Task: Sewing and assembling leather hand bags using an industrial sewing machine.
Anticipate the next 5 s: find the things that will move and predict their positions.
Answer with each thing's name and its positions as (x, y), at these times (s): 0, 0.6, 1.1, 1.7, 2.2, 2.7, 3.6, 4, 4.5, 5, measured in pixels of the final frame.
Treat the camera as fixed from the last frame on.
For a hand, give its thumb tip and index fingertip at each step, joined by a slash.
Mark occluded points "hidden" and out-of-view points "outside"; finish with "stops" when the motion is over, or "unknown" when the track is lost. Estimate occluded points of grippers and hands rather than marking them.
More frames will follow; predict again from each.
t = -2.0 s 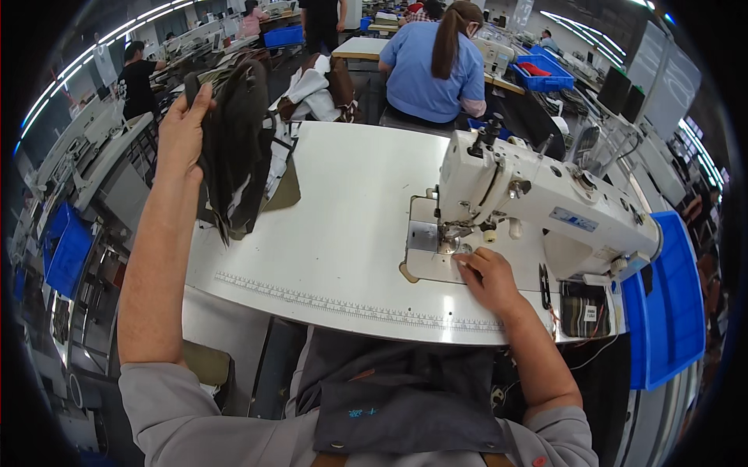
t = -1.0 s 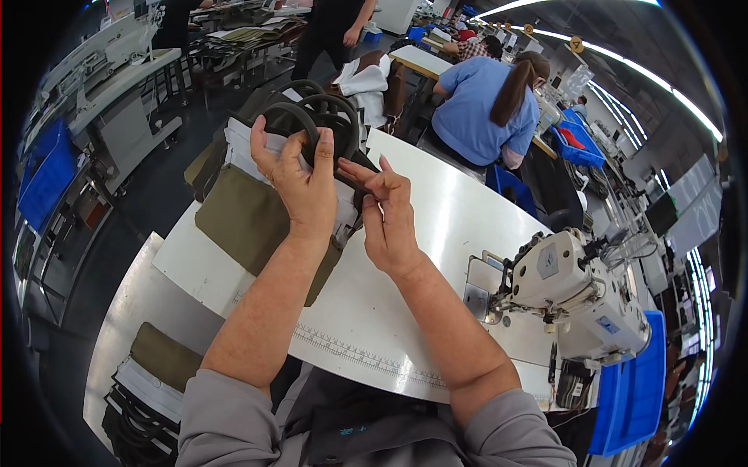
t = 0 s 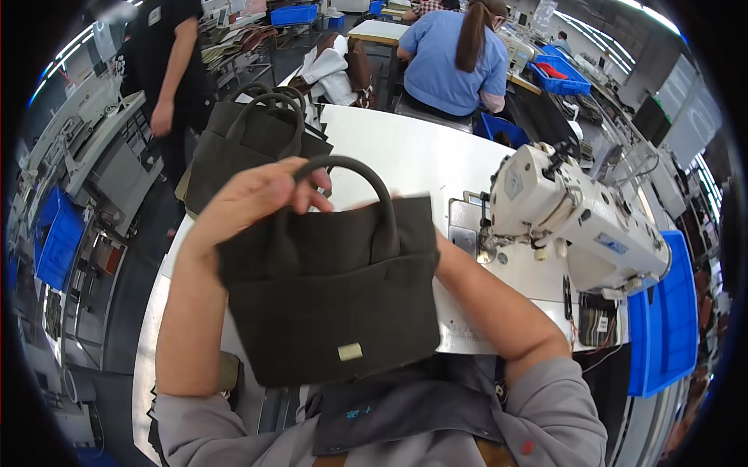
dark olive handbag panel with handle: (333, 292) (401, 307) (394, 299) (402, 298) stops
left hand: (281, 184)/(307, 199) (458, 242)/(450, 230) (450, 280)/(444, 268) (448, 286)/(442, 280) (446, 284)/(442, 280) (453, 267)/(447, 263) (452, 273)/(446, 268) (453, 273)/(446, 267) (453, 270)/(452, 263) (455, 300)/(460, 268)
right hand: (375, 216)/(346, 219) (456, 284)/(466, 263) (478, 280)/(474, 274) (478, 286)/(469, 282) (478, 286)/(468, 283) (481, 280)/(475, 270) (479, 276)/(470, 271) (481, 282)/(479, 279) (479, 287)/(482, 287) (479, 287)/(474, 279)

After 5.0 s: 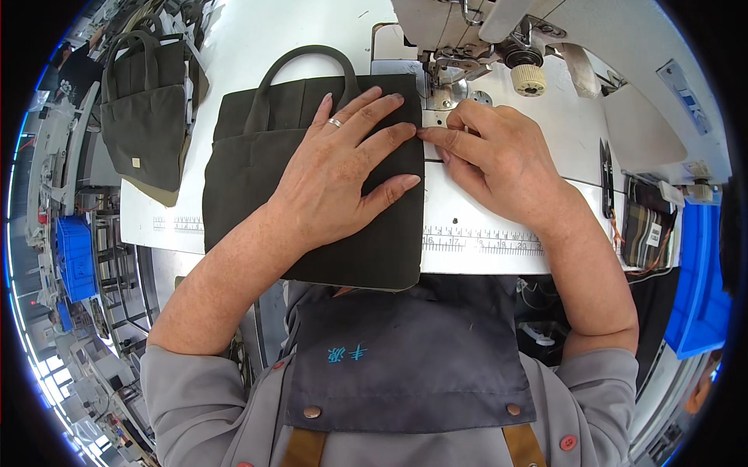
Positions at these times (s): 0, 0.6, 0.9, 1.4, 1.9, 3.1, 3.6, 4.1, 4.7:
dark olive handbag panel with handle: (316, 184) (331, 147) (333, 139) (333, 135) (335, 127) (340, 122) (348, 125) (351, 125) (344, 122)
left hand: (407, 179)/(407, 126) (428, 130)/(422, 83) (425, 126)/(422, 82) (423, 125)/(423, 80) (424, 115)/(416, 73) (385, 206)/(417, 176) (372, 125)/(369, 126) (404, 160)/(423, 131) (398, 156)/(427, 117)
right hand: (449, 154)/(436, 141) (452, 129)/(444, 100) (452, 128)/(445, 99) (458, 116)/(461, 103) (529, 48)/(500, 67) (461, 114)/(460, 106) (449, 137)/(440, 124) (450, 140)/(450, 129) (450, 136)/(456, 132)

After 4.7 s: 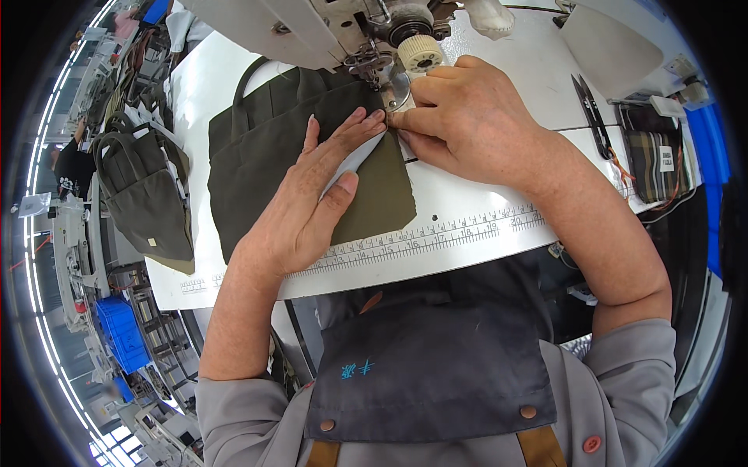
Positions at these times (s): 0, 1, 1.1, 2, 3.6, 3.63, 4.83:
dark olive handbag panel with handle: (304, 158) (301, 158) (297, 148) (290, 132) (289, 136) (289, 135) (292, 129)
left hand: (358, 173)/(379, 123) (388, 207)/(390, 123) (385, 194)/(385, 112) (349, 129)/(353, 112) (357, 149)/(356, 141) (358, 149)/(356, 140) (348, 131)/(345, 126)
right hand: (412, 132)/(416, 126) (423, 128)/(408, 116) (419, 122)/(405, 109) (413, 145)/(406, 131) (390, 137)/(387, 121) (390, 137)/(386, 121) (384, 113)/(371, 91)

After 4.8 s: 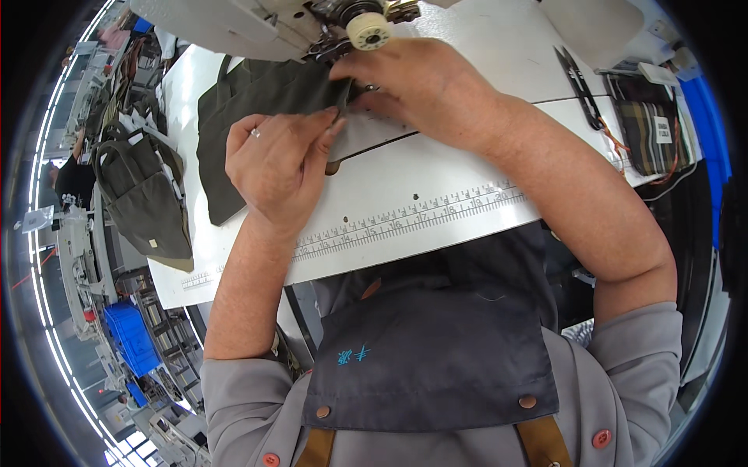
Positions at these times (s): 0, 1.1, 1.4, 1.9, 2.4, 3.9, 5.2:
dark olive handbag panel with handle: (271, 123) (266, 121) (261, 118) (262, 107) (261, 108) (246, 100) (271, 182)
left hand: (326, 119)/(322, 115) (335, 151)/(355, 115) (336, 139)/(353, 103) (338, 114)/(349, 89) (350, 118)/(352, 106) (339, 97)/(343, 77) (356, 149)/(335, 85)
right hand: (361, 100)/(345, 78) (391, 126)/(389, 120) (392, 114)/(381, 107) (378, 104)/(374, 87) (381, 108)/(375, 98) (385, 101)/(381, 89) (369, 106)/(362, 91)

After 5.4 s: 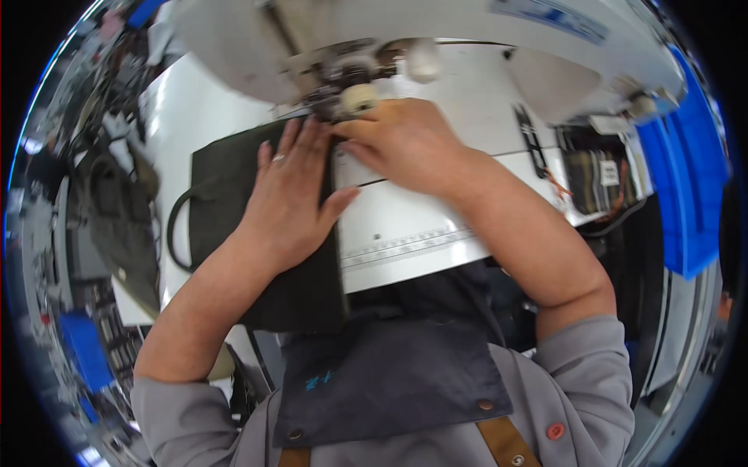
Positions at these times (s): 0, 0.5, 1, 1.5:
dark olive handbag panel with handle: (267, 228) (281, 237) (283, 232) (277, 237)
left hand: (345, 186)/(321, 125) (335, 182)/(332, 130) (333, 167)/(332, 124) (369, 304)/(364, 214)
right hand: (352, 149)/(349, 136) (357, 141)/(352, 131) (360, 141)/(353, 131) (375, 191)/(371, 177)

